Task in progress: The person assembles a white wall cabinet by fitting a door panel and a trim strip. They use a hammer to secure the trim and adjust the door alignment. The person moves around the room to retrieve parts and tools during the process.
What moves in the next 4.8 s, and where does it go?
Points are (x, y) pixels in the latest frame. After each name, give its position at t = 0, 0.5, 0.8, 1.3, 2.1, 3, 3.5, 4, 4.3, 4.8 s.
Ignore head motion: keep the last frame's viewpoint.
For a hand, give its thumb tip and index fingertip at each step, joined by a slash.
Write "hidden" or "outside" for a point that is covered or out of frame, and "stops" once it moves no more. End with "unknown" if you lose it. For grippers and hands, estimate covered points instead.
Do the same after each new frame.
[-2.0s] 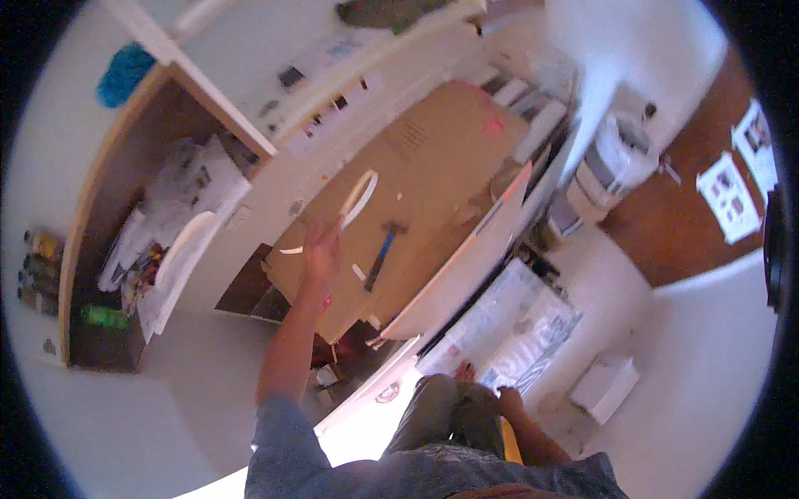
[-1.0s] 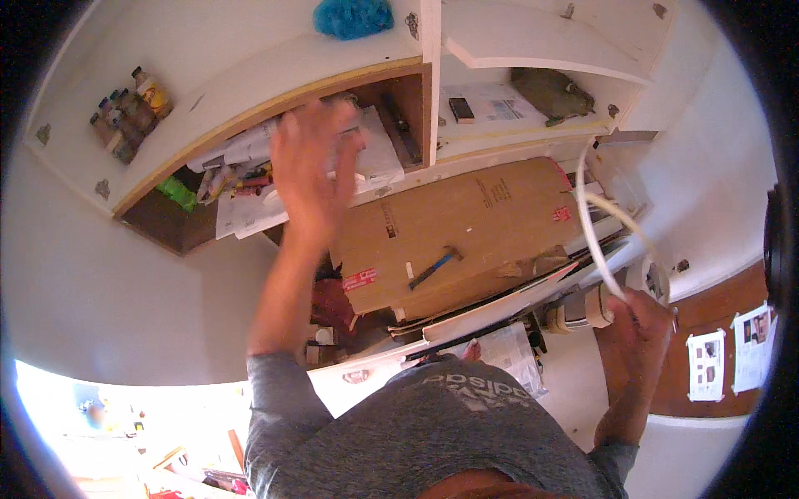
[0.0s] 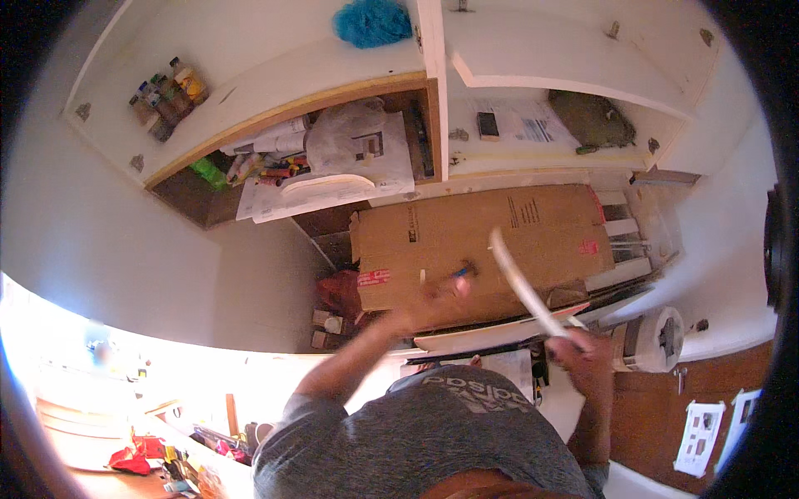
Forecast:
long white trim strip: (527, 291) (407, 309) (375, 308) (336, 320) (293, 382) (292, 379) (294, 390) (255, 311) (257, 286) (264, 282)
left hand: (452, 276)/(451, 262) (300, 273)/(302, 261) (247, 299)/(250, 289) (209, 318)/(211, 302) (170, 431)/(166, 425) (191, 437)/(185, 424) (184, 407)/(183, 398) (181, 299)/(175, 287) (173, 288)/(170, 281) (162, 314)/(162, 307)
right hand: (550, 344)/(554, 338) (500, 342)/(502, 337) (501, 324)/(502, 322) (466, 317)/(478, 312) (278, 102)/(285, 76) (274, 110)/(299, 85) (249, 155)/(264, 134) (330, 339)/(332, 335) (398, 296)/(400, 293) (450, 237)/(456, 231)

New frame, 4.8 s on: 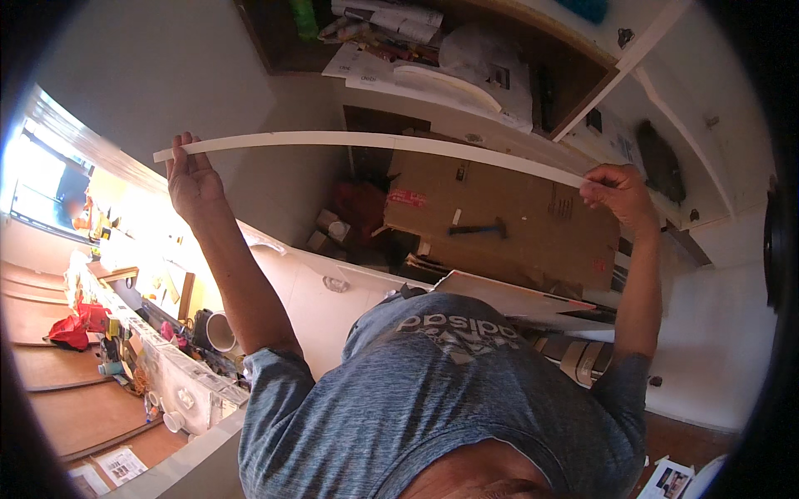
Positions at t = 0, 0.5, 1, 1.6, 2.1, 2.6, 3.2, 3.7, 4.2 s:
long white trim strip: (381, 141) (365, 138) (359, 133) (374, 124) (402, 98) (393, 46) (386, 52) (440, 119) (433, 125)
left hand: (177, 150)/(177, 143) (171, 155)/(172, 148) (174, 153)/(174, 143) (157, 153)/(160, 143) (159, 131)/(164, 116) (147, 108)/(152, 94) (123, 140)/(124, 130) (219, 189)/(227, 186) (439, 88)/(436, 79)
right hand: (582, 189)/(583, 187) (586, 180)/(590, 180) (591, 179)/(594, 180) (601, 171)/(605, 172) (623, 158)/(620, 146) (597, 98)/(597, 92) (566, 76)/(568, 73) (628, 94)/(622, 81) (488, 75)/(477, 62)

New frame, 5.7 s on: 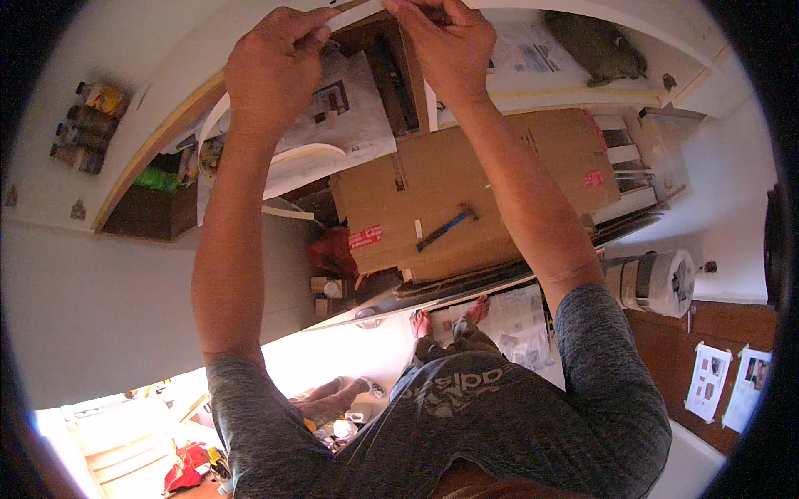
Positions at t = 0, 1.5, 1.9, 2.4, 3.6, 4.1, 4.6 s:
long white trim strip: (210, 131) (216, 114) (212, 110) (202, 114) (196, 129) (197, 134) (190, 128)
left hand: (324, 31)/(327, 14) (310, 33)/(342, 7) (322, 18)/outside (325, 14)/outside (319, 13)/outside (323, 16)/outside (290, 25)/(281, 23)
right hand: (400, 0)/outside outside outside outside outside stops

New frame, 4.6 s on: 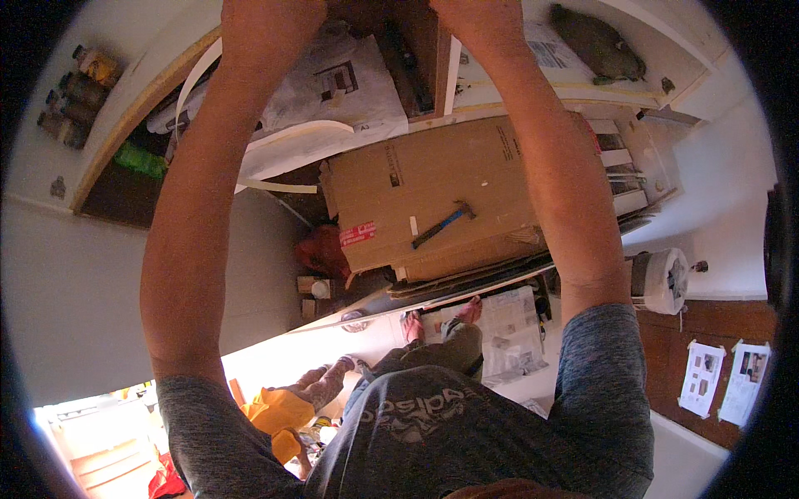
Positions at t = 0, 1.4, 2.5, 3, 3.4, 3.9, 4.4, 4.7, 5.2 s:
long white trim strip: (195, 77) (198, 90) (231, 65) (176, 74) (167, 79) (166, 79) (166, 78) (163, 84) (97, 192)
left hand: outside outside (228, 85)/(214, 99) (142, 118)/(134, 118) (153, 103)/(144, 98) (154, 94)/(147, 91) (155, 92)/(150, 86) (154, 94)/(149, 86) (163, 87)/(152, 91)

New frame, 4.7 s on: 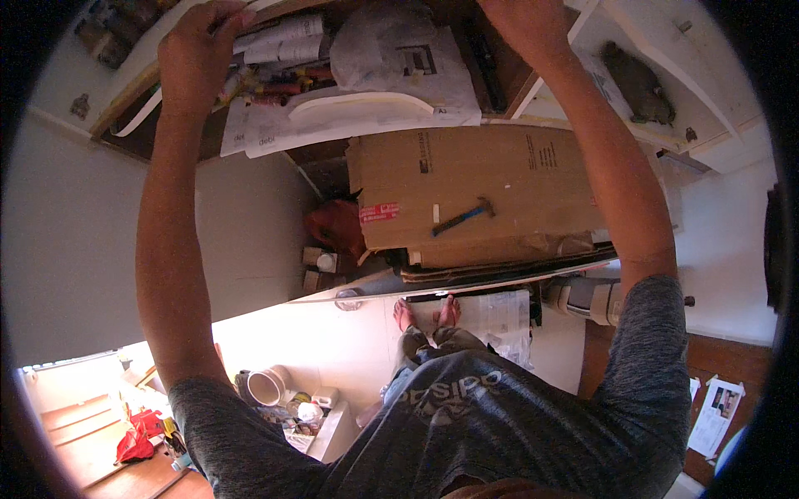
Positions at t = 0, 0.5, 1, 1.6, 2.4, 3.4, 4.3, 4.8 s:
long white trim strip: (265, 5) (146, 102) (129, 118) (126, 121) (116, 125) (102, 139) outside outside
left hand: (238, 16)/(231, 8) (255, 10)/(238, 12) (214, 33)/(193, 45) (222, 29)/(193, 42) (201, 41)/(177, 53) (169, 59)/(150, 71) (130, 95)/(118, 103) (128, 94)/(117, 103)
right hand: outside outside outside outside outside (226, 21)/(224, 17) (190, 41)/(191, 36) (177, 52)/(178, 44)

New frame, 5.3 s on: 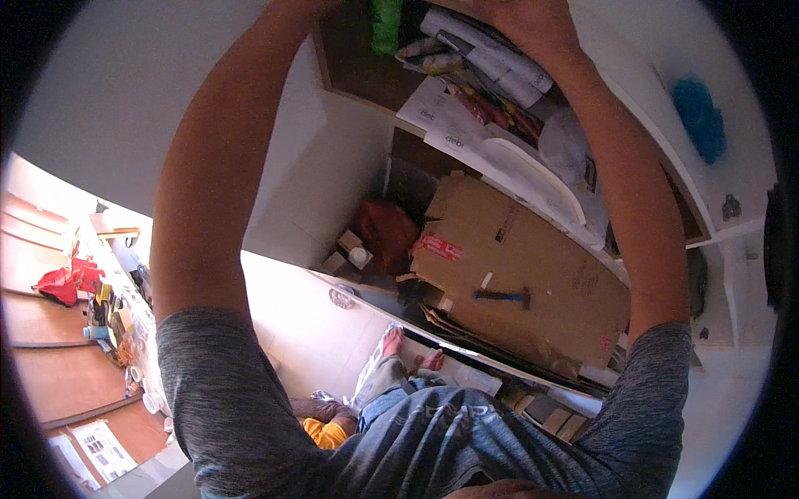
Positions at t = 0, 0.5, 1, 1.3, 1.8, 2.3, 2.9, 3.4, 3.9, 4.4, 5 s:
long white trim strip: (637, 112) (599, 77) (537, 21) (535, 3) (532, 0) (538, 9) (545, 5) outside stops
left hand: outside outside outside (330, 3)/outside (338, 1)/outside (344, 4)/outside (331, 19)/outside (216, 114)/(220, 94) (229, 113)/(227, 94) (233, 100)/(233, 78) (329, 11)/outside
right hand: outside outside outside outside outside outside outside outside outside outside (523, 346)/(525, 356)

